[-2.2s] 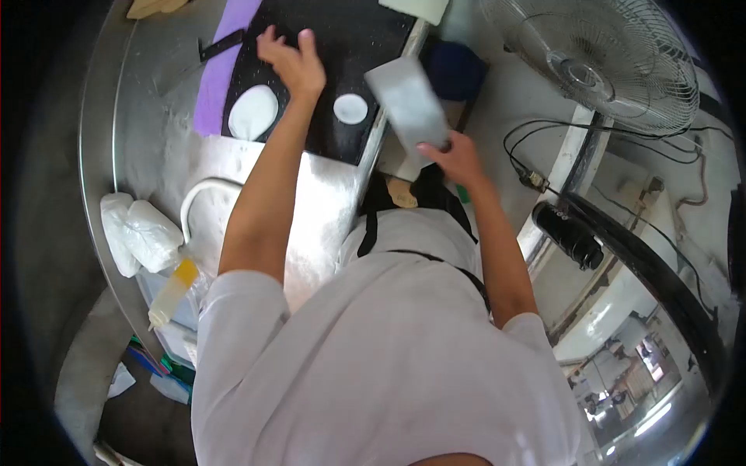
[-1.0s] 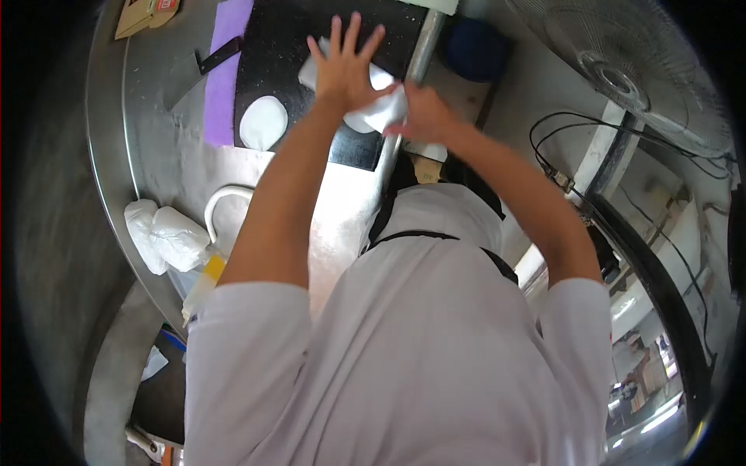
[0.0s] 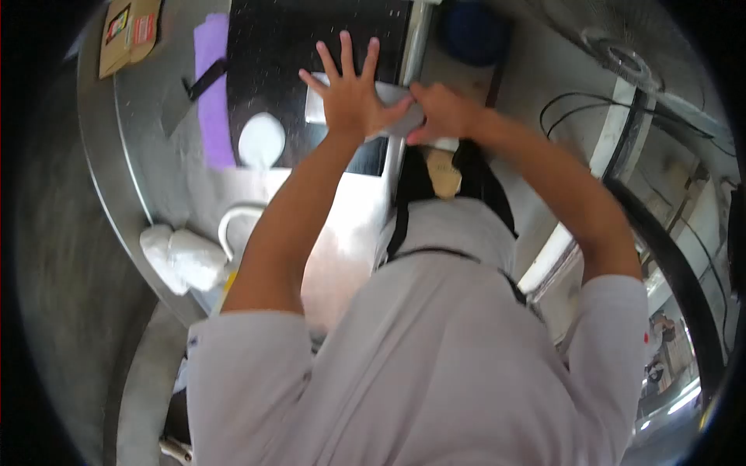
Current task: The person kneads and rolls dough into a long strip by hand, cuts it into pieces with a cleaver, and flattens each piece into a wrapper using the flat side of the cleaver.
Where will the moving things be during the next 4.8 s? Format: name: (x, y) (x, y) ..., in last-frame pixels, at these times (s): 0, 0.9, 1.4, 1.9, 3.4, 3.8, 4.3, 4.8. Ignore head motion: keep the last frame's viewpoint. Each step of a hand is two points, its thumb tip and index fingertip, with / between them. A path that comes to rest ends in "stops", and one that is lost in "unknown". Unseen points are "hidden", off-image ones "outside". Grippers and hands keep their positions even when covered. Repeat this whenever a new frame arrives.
green-handled cleaver: (373, 107) (378, 87) (378, 70) (381, 52) (423, 42) (374, 153) (408, 151) (390, 107)
white dough piece: (364, 121) (364, 121) (364, 121) (364, 121) (364, 121) (360, 122) (275, 106) (261, 135)
left hand: (409, 99)/(376, 39) (412, 74)/(372, 20) (408, 60)/(370, 4) (407, 48)/outside (355, 90)/(388, 64) (348, 104)/(360, 94) (261, 115)/(256, 112) (274, 205)/(253, 217)
right hand: (412, 145)/(415, 102) (421, 114)/(416, 68) (422, 92)/(414, 51) (410, 80)/(419, 41) (398, 40)/(414, 19) (397, 174)/(400, 148) (426, 190)/(435, 171) (429, 135)/(426, 113)

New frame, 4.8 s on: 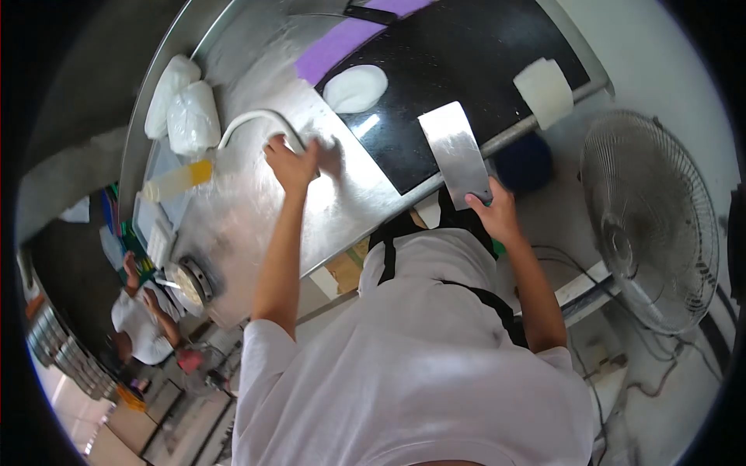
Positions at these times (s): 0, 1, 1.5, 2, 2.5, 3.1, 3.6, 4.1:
green-handled cleaver: (458, 157) (302, 184) (517, 183) (558, 124) (552, 105) (507, 208) (443, 155) (448, 139)
white dough piece: hidden (266, 200) (434, 146) hidden hidden hidden hidden hidden
left hand: (310, 140)/(286, 133) (280, 195)/(277, 194) (437, 140)/(444, 130) (494, 140)/(489, 97) (499, 151)/(484, 100) (492, 106)/(473, 73) (469, 162)/(474, 111) (465, 155)/(491, 107)
right hand: (466, 196)/(474, 182) (330, 201)/(332, 186) (492, 216)/(505, 211) (551, 145)/(543, 147) (551, 119)/(547, 131) (501, 220)/(490, 234) (442, 192)/(460, 181) (442, 181)/(469, 161)

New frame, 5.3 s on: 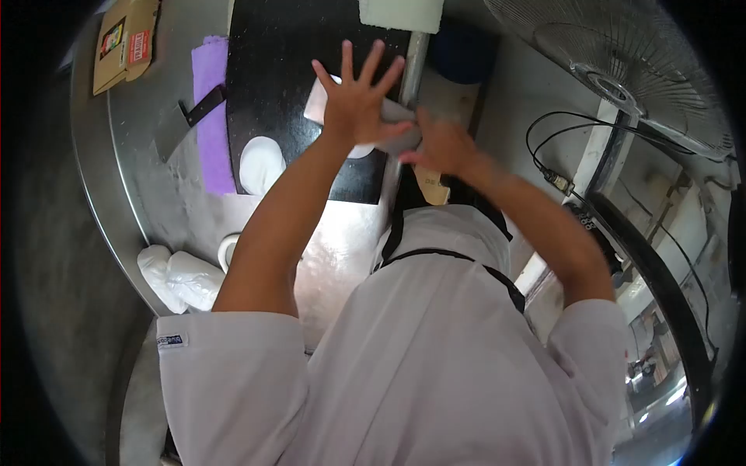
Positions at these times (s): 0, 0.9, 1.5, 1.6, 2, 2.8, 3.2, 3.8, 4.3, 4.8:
green-handled cleaver: (375, 119) (374, 108) (369, 86) (372, 106) (375, 101) (370, 77) (379, 47) (391, 151) (386, 96) (400, 90)
white dough piece: (361, 148) (361, 148) (361, 148) (361, 148) (361, 148) (361, 148) (361, 148) (353, 165) (342, 178) (254, 133)
left hand: (405, 129)/(405, 65) (406, 103)/(382, 45) (394, 75)/(354, 21) (397, 91)/(361, 35) (398, 90)/(369, 30) (384, 85)/(400, 19) (396, 51)/outside (346, 129)/(355, 124) (327, 147)/(326, 138) (254, 133)/(245, 131)
right hand: (402, 160)/(418, 122) (412, 140)/(414, 95) (407, 115)/(402, 69) (408, 133)/(403, 87) (409, 127)/(409, 85) (385, 121)/(405, 80) (388, 68)/(399, 34) (397, 178)/(404, 150) (404, 146)/(413, 122) (435, 117)/(436, 97)

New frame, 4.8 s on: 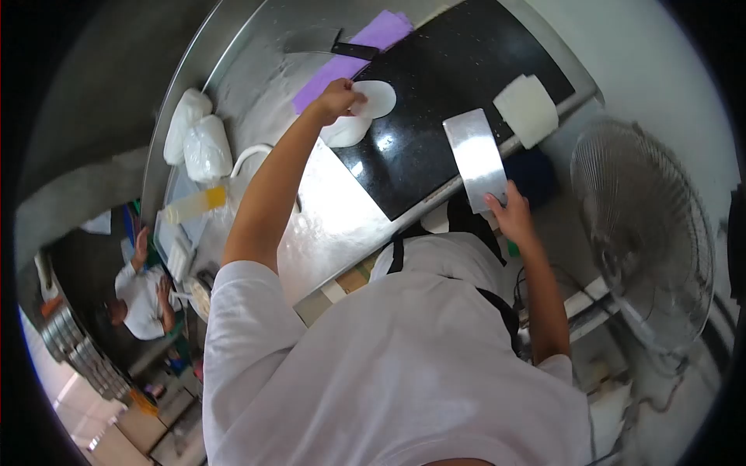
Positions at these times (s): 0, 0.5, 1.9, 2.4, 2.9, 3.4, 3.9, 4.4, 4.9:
green-handled cleaver: (478, 163) (457, 147) (376, 183) (359, 183) (358, 189) (306, 216) (418, 204) (519, 187) (561, 113)
stack of dough wrappers: (345, 129) (347, 124) (225, 227) hidden hidden hidden hidden hidden hidden
white dough piece: (373, 99) (347, 120) hidden hidden hidden hidden hidden hidden hidden
white dough piece: hidden hidden hidden hidden hidden (287, 225) (337, 204) (414, 182) (416, 181)
left hand: (369, 99)/(362, 92) (339, 125)/(306, 126) (230, 218)/(233, 209) (193, 261)/(192, 265) (295, 219)/(288, 213) (291, 229)/(285, 223) (344, 199)/(339, 194) (437, 169)/(446, 139) (462, 194)/(458, 145)
right hand: (484, 197)/(494, 187) (477, 178)/(484, 166) (381, 211)/(391, 210) (366, 213)/(377, 203) (373, 222)/(382, 208) (331, 224)/(332, 213) (410, 243)/(422, 238) (513, 221)/(509, 221) (548, 133)/(542, 150)

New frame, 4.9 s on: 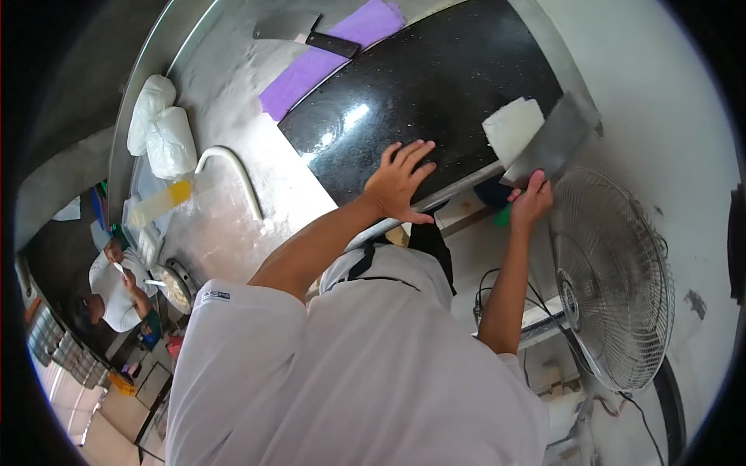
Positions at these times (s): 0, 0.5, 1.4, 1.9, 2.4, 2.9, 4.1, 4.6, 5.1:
green-handled cleaver: (550, 144) (492, 221) (411, 180) (412, 175) (417, 175) (413, 177) (440, 178) (443, 177) (417, 185)
left hand: (428, 219)/(430, 166) (434, 183)/(429, 143) (426, 184)/(442, 138) (433, 184)/(461, 142) (434, 188)/(466, 142) (432, 190)/(454, 139) (458, 179)/(479, 131) (460, 184)/(493, 139) (429, 190)/(474, 156)
right hand: (531, 165)/(520, 179) (476, 245)/(466, 253) (402, 216)/(434, 202) (395, 217)/(432, 199) (403, 210)/(437, 196) (410, 216)/(439, 193) (440, 209)/(470, 182) (434, 209)/(467, 184) (405, 215)/(443, 194)

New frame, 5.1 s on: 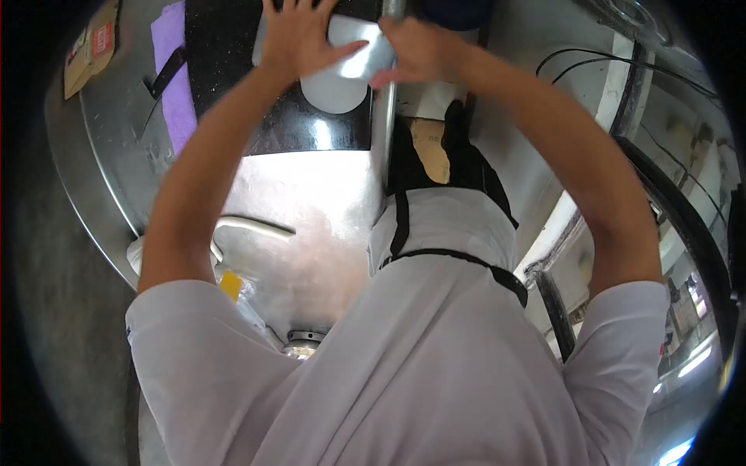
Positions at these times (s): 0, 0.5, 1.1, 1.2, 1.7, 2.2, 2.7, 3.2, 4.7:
green-handled cleaver: (345, 49) (368, 20) (379, 141) (395, 132) (378, 68) (300, 242) (306, 199) (491, 4) (420, 62)
white dough piece: (335, 85) (335, 85) (318, 90) (280, 85) (217, 126) stops
white dough piece: hidden hidden hidden hidden hidden (300, 267) (286, 264) (333, 95) (332, 96)
left hand: (362, 39)/outside (334, 65)/(360, 20) (293, 91)/(293, 72) (264, 88)/(259, 79) (267, 222)/(255, 235) (314, 256)/(302, 260) (291, 245)/(289, 247) (327, 88)/(315, 62) (294, 9)/(236, 12)
right hand: (372, 83)/(384, 30) (373, 31)/(374, 9) (414, 176)/(419, 147) (422, 177)/(429, 150) (426, 99)/(421, 73) (323, 225)/(310, 216) (350, 211)/(345, 190) (498, 60)/(509, 44) (435, 111)/(452, 92)

